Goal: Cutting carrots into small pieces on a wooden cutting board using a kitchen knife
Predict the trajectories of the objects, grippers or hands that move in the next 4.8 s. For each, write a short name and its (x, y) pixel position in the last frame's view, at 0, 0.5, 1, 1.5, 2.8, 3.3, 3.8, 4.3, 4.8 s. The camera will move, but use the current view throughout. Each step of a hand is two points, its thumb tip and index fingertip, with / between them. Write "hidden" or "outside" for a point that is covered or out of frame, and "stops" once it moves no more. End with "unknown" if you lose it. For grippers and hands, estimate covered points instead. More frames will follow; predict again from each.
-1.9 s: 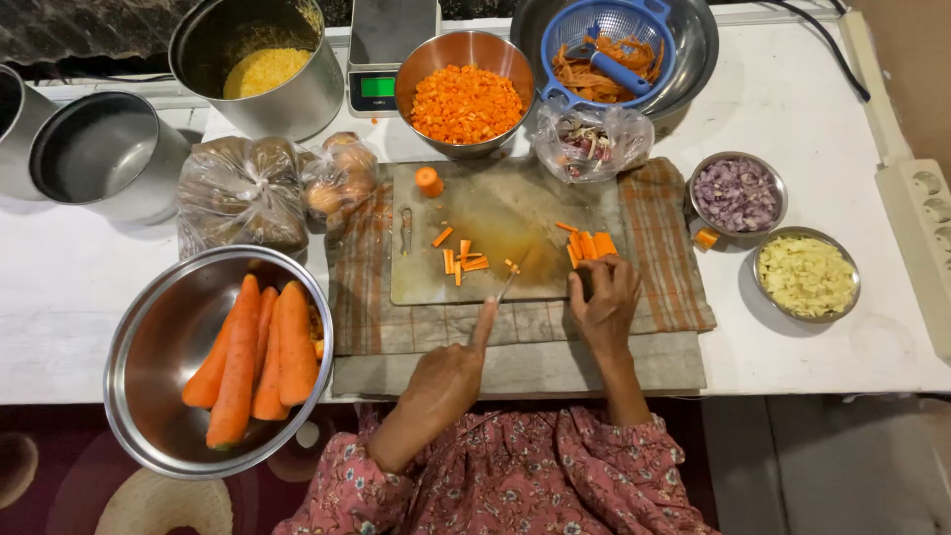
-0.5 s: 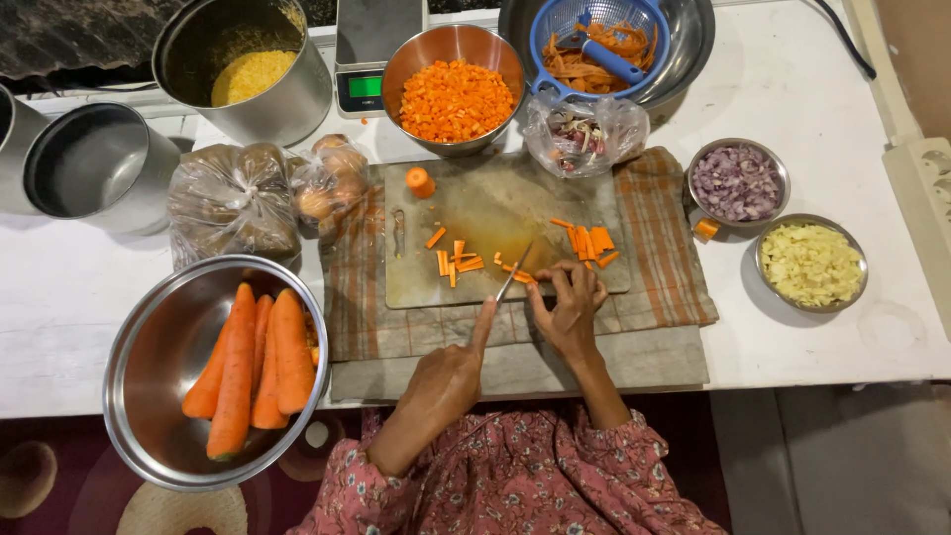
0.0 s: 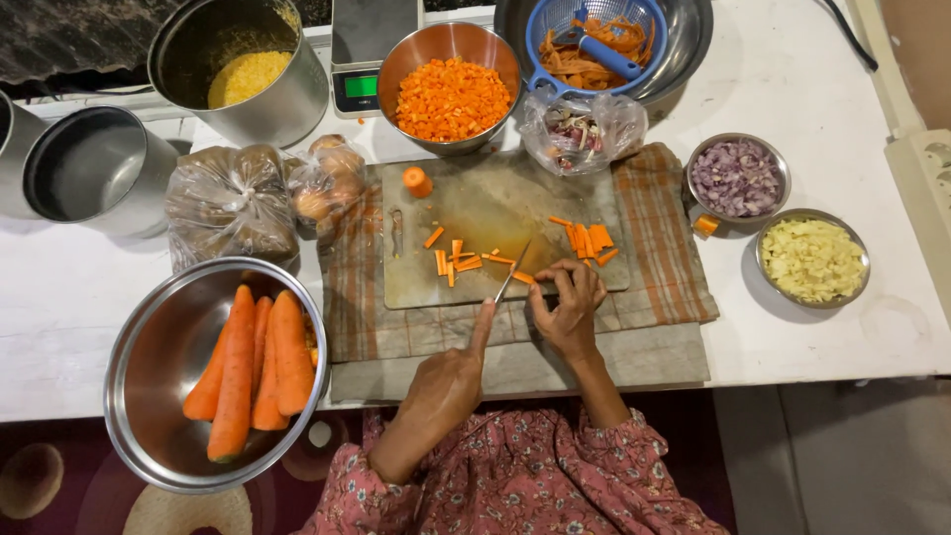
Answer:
small kitchen knife: (502, 290) (504, 288) (504, 293) (506, 286) (520, 293) (514, 308) (503, 290) (516, 296) (499, 277)
thin carrot stick: (501, 259) (501, 259) (501, 259) (501, 259) (501, 259) (499, 259) (522, 235) (537, 275) (532, 272)
left hand: (465, 379)/(485, 305) (471, 366)/(491, 299) (466, 376)/(489, 308) (471, 365)/(493, 298) (486, 367)/(508, 304) (483, 393)/(502, 324) (474, 367)/(493, 301) (485, 376)/(505, 307) (469, 359)/(484, 290)
right hand: (533, 286)/(541, 282) (533, 286)/(540, 283) (534, 288)/(540, 283) (533, 287)/(539, 283) (536, 284)/(543, 282) (516, 262)/(516, 252) (533, 242)/(540, 236) (553, 281)/(558, 281) (550, 281)/(553, 279)

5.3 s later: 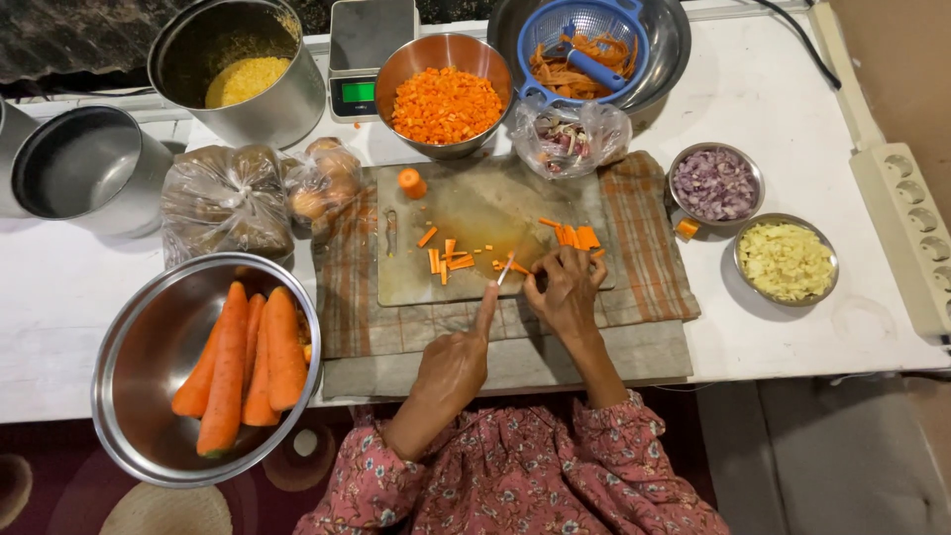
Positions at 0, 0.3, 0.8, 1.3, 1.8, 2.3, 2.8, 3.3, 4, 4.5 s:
thin carrot stick: (548, 223) (548, 223) (548, 223) (548, 223) (548, 223) (548, 223) (548, 223) (547, 222) (518, 263) (515, 263)
right hand: (534, 275)/(538, 275) (535, 279)/(538, 278) (533, 280)/(536, 277) (532, 281)/(537, 276) (532, 278)/(536, 278) (532, 280)/(538, 276) (538, 264)/(541, 265) (552, 230)/(557, 221) (527, 271)/(530, 262) (528, 270)/(529, 267)

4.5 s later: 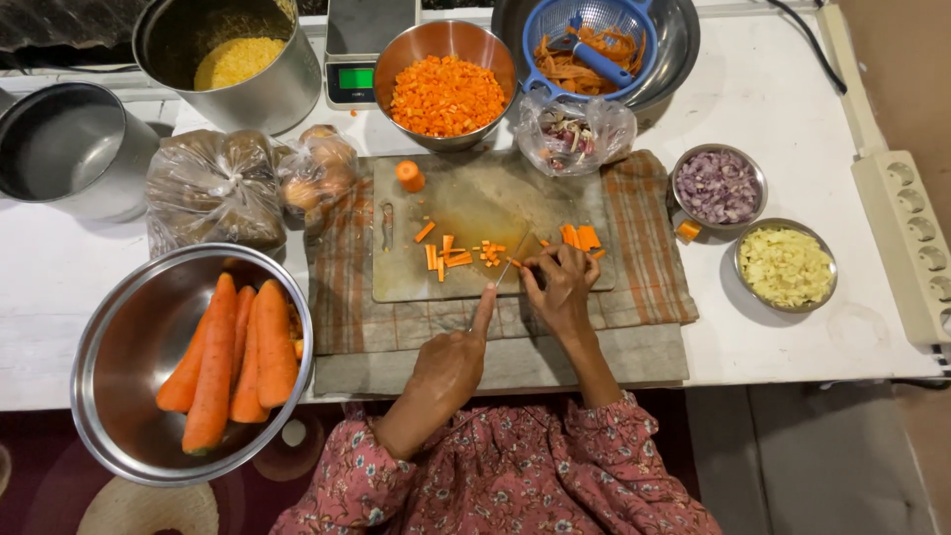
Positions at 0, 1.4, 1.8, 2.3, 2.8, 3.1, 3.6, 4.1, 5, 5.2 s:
small kitchen knife: (498, 281) (507, 285) (506, 280) (508, 289) (503, 283) (506, 283) (512, 279) (516, 277) (516, 281) (519, 289)
thin carrot stick: (544, 244) (544, 244) (544, 244) (546, 246) (527, 267) (525, 266) (527, 266) (526, 266) (532, 268) (533, 271)
left hand: (466, 356)/(487, 291) (473, 362)/(495, 295) (473, 358)/(493, 289) (474, 374)/(494, 301) (470, 366)/(489, 296) (472, 363)/(493, 296) (475, 362)/(496, 294) (482, 353)/(503, 288) (482, 355)/(503, 289) (483, 365)/(506, 297)
right hand: (528, 270)/(529, 267) (530, 275)/(534, 270) (535, 272)/(535, 269) (554, 258)/(559, 253) (536, 277)/(540, 267) stops

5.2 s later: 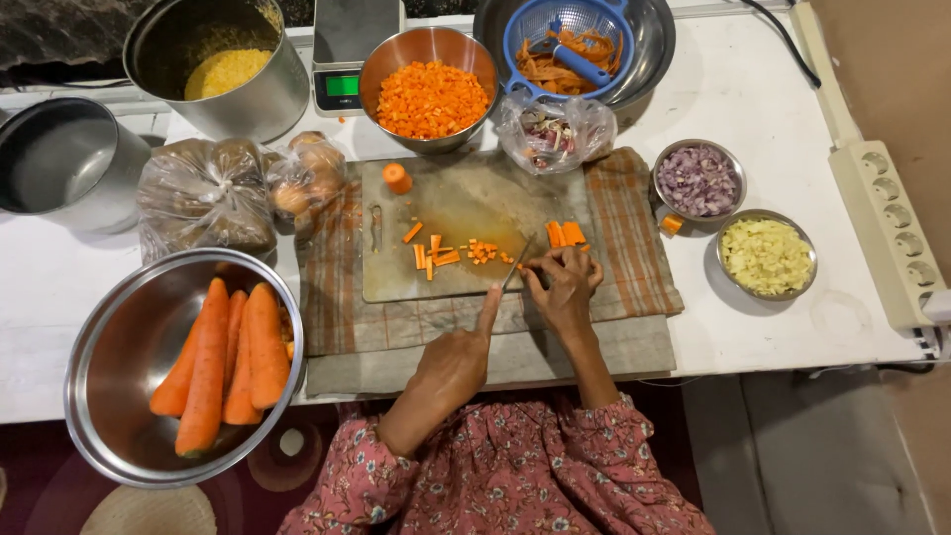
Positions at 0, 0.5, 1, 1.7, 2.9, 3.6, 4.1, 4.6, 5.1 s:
thin carrot stick: hidden hidden (555, 265) (524, 272) (519, 272) (521, 271) (523, 271) (527, 275) hidden
right hand: (527, 274)/(531, 267) (529, 272)/(530, 266) (569, 273)/(575, 269) (532, 282)/(536, 274) (528, 278)/(532, 274) (530, 279)/(537, 276) (532, 279)/(537, 275) (535, 278)/(538, 275) (547, 273)/(547, 271)

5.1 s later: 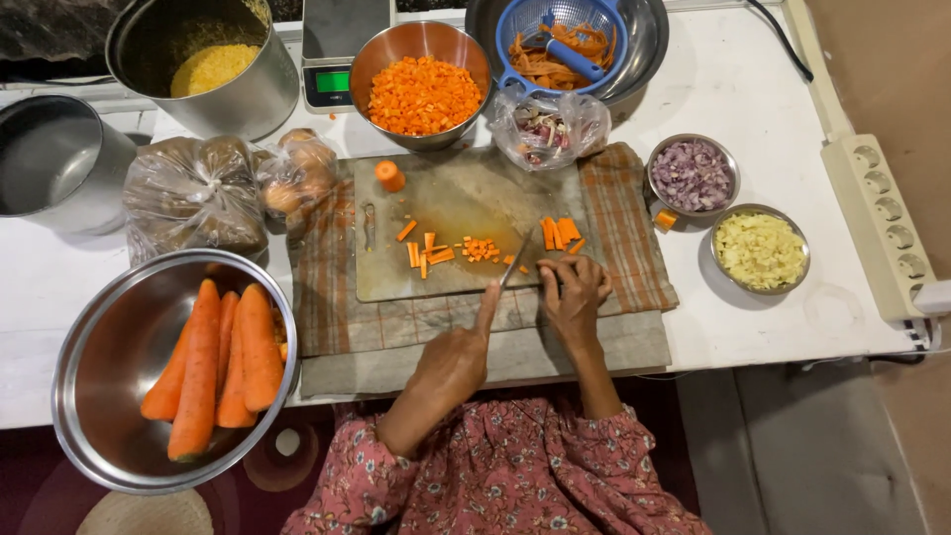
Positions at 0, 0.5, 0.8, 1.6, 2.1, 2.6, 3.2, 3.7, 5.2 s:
thin carrot stick: (547, 235) (547, 235) (542, 240) (515, 266) (514, 265) (519, 266) stops
right hand: (543, 271)/(543, 269) (546, 252)/(558, 246) (554, 251)/(559, 251) (525, 275)/(530, 270) stops

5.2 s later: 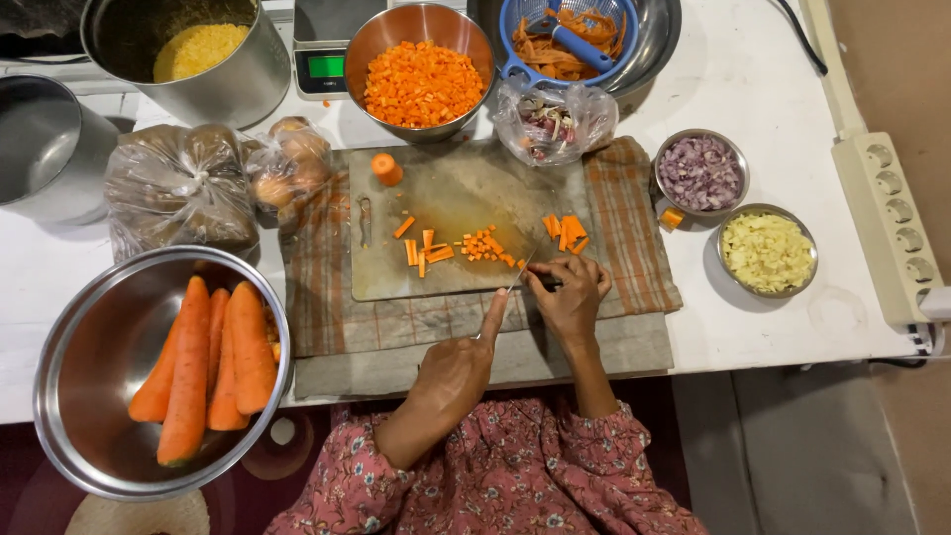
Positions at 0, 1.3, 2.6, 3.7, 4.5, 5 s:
thin carrot stick: hidden (568, 240) (523, 263) stops
right hand: (529, 278)/(536, 270) (557, 241)/(564, 234) (538, 270)/(538, 271) stops

